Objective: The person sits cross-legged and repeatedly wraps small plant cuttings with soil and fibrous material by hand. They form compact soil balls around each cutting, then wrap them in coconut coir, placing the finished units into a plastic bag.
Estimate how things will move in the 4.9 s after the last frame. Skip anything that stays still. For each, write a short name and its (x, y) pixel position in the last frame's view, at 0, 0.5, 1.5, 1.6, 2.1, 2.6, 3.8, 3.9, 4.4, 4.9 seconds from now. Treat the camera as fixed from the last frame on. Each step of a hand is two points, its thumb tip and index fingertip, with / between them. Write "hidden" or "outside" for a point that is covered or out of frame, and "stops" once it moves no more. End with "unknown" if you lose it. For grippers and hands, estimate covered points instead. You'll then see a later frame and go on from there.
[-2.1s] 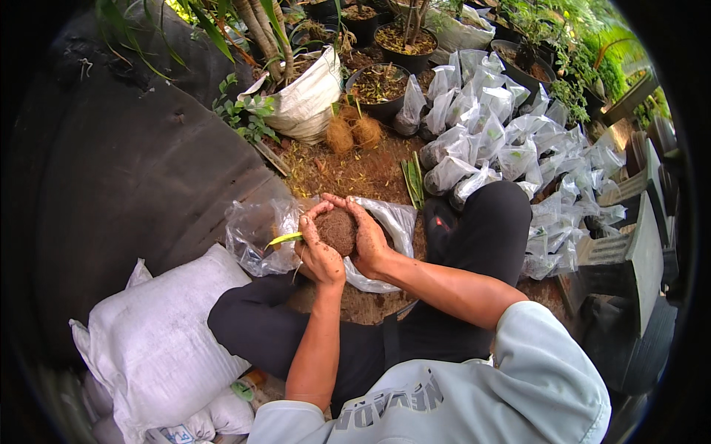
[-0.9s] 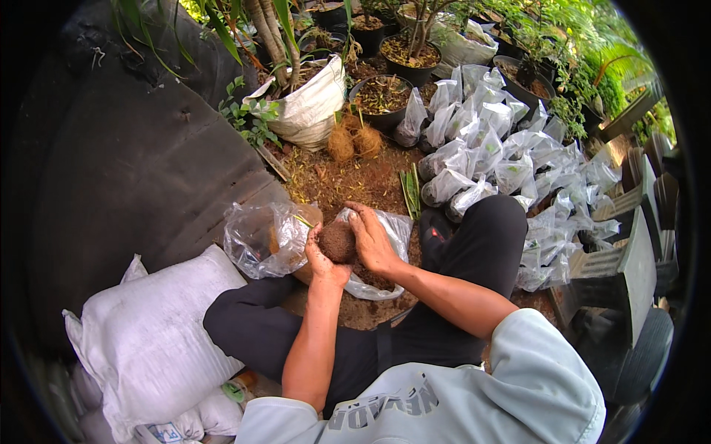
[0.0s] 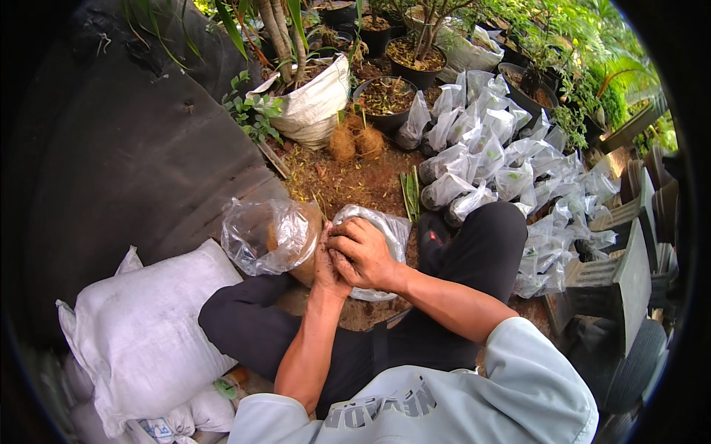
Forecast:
soil ball with green plant cutting: (343, 251) (341, 249) (340, 251) (339, 247) (341, 244) (339, 247) (342, 237) (342, 232) (341, 243) (334, 237)
left hand: (324, 228)/(343, 224) (322, 226)/(344, 217) (322, 228)/(340, 221) (319, 225)/(338, 217) (323, 222)/(343, 215) (320, 225)/(342, 217) (323, 224)/(341, 214) (322, 224)/(340, 213) (321, 226)/(337, 217) (315, 220)/(333, 210)
right hand: (335, 256)/(332, 244) (335, 248)/(332, 238) (332, 246)/(330, 237) (332, 249)/(328, 234) (333, 236)/(332, 230) (331, 255)/(328, 240) (340, 220)/(335, 218) (346, 212)/(338, 213) (337, 229)/(333, 226) (338, 237)/(331, 212)

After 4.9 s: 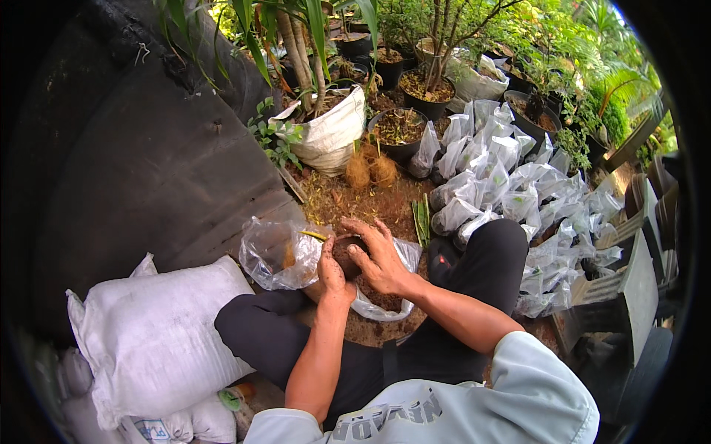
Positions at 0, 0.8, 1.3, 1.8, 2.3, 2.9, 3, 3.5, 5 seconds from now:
soil ball with green plant cutting: (349, 254) (358, 248) (330, 182) (337, 193) (300, 191) (252, 165) (243, 174) (243, 196) (254, 199)
left hand: (331, 238)/(348, 230) (333, 228)/(355, 222) (297, 162)/(322, 156) (314, 173)/(331, 174) (288, 172)/(288, 162) (232, 153)/(244, 148) (224, 158)/(236, 151) (224, 180)/(234, 174) (235, 181)/(244, 171)
right hand: (353, 253)/(347, 230) (357, 241)/(355, 228) (351, 155)/(336, 143) (347, 174)/(333, 163) (315, 166)/(297, 156) (363, 197)/(359, 195) (380, 228)/(377, 227) (386, 279)/(387, 272) (388, 268)/(385, 262)

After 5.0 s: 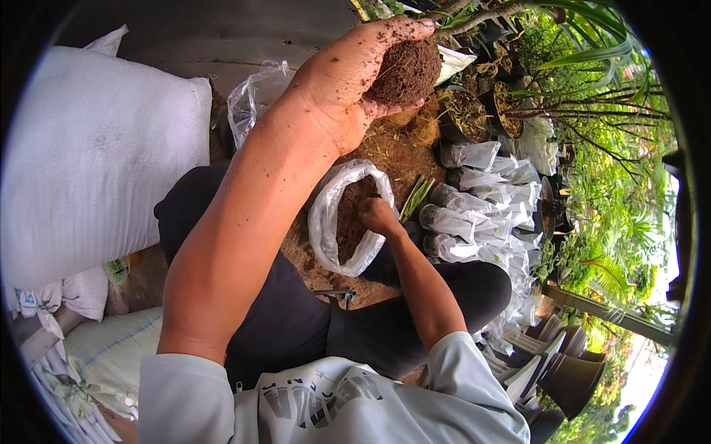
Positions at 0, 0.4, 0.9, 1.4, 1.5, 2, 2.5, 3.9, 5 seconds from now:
soil ball with green plant cutting: (401, 70) (400, 64) (416, 81) (383, 89) (377, 91) (353, 198) (347, 208) (352, 213) (364, 213)
left hand: (419, 29)/(426, 31) (412, 25)/(414, 30) (434, 48)/(434, 49) (401, 59)/(397, 62) (394, 65)/(390, 68) (361, 177)/(360, 177) (353, 188)/(354, 188) (352, 184)/(356, 188) (363, 183)/(374, 187)
right hand: (362, 215)/(361, 207) (335, 224)/(344, 207) (328, 239)/(338, 218) (346, 224)/(342, 214) (345, 217)/(340, 207) (355, 201)/(352, 195) (393, 199)/(382, 194) (374, 196)/(361, 190) (380, 200)/(375, 190)

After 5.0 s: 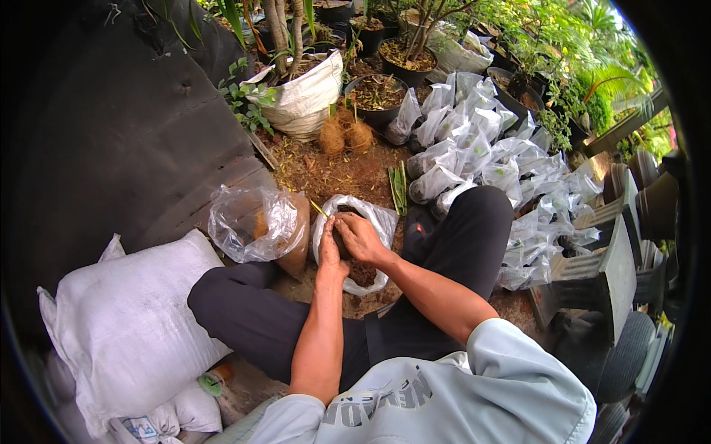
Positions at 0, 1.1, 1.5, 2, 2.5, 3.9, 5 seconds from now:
left hand: (326, 218)/(342, 213) (327, 209)/(337, 210) (331, 215)/(340, 213) (330, 214)/(340, 211) (320, 204)/(342, 203) (324, 214)/(340, 208) (315, 223)/(331, 214)
right hand: (338, 220)/(335, 215) (364, 206)/(344, 206) (347, 222)/(343, 217) (349, 219)/(348, 211) (359, 204)/(345, 203) (348, 210)/(340, 209) (341, 221)/(335, 213)

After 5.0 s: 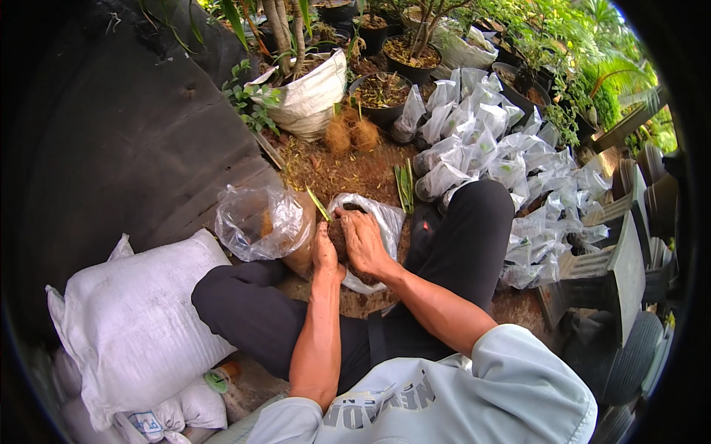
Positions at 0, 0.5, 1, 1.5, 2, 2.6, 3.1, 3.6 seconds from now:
soil ball with green plant cutting: (341, 238) (334, 234) (338, 237) (343, 239) (342, 244) (318, 208) (326, 216) (317, 210)
left hand: (319, 221)/(336, 212) (309, 217)/(335, 211) (315, 214)/(341, 208) (327, 216)/(351, 210) (327, 222)/(340, 214) (308, 181)/(330, 174) (308, 195)/(325, 184) (295, 185)/(321, 176)
right hand: (345, 219)/(339, 211) (344, 220)/(339, 209) (337, 230)/(333, 217) (339, 235)/(337, 226) (335, 241)/(334, 231) (310, 220)/(302, 195) (321, 213)/(312, 197) (315, 214)/(307, 199)

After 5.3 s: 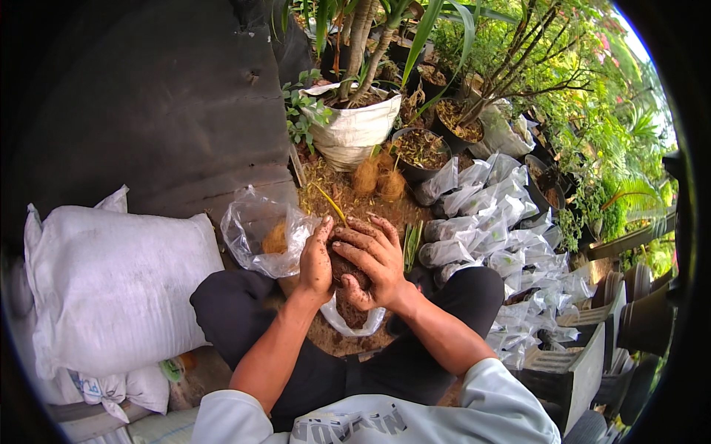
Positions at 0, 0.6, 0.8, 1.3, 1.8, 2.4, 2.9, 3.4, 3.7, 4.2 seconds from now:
soil ball with green plant cutting: (350, 259) (348, 262) (349, 253) (348, 259) (342, 257) (345, 251) (340, 253) (339, 252) (337, 256) (334, 261)
right hand: (346, 272)/(341, 239) (346, 271)/(343, 238) (343, 266)/(342, 233) (345, 261)/(339, 241) (336, 263)/(331, 241) (340, 255)/(342, 224) (338, 262)/(342, 225) (340, 255)/(340, 228) (333, 260)/(330, 234) (331, 259)/(327, 244)

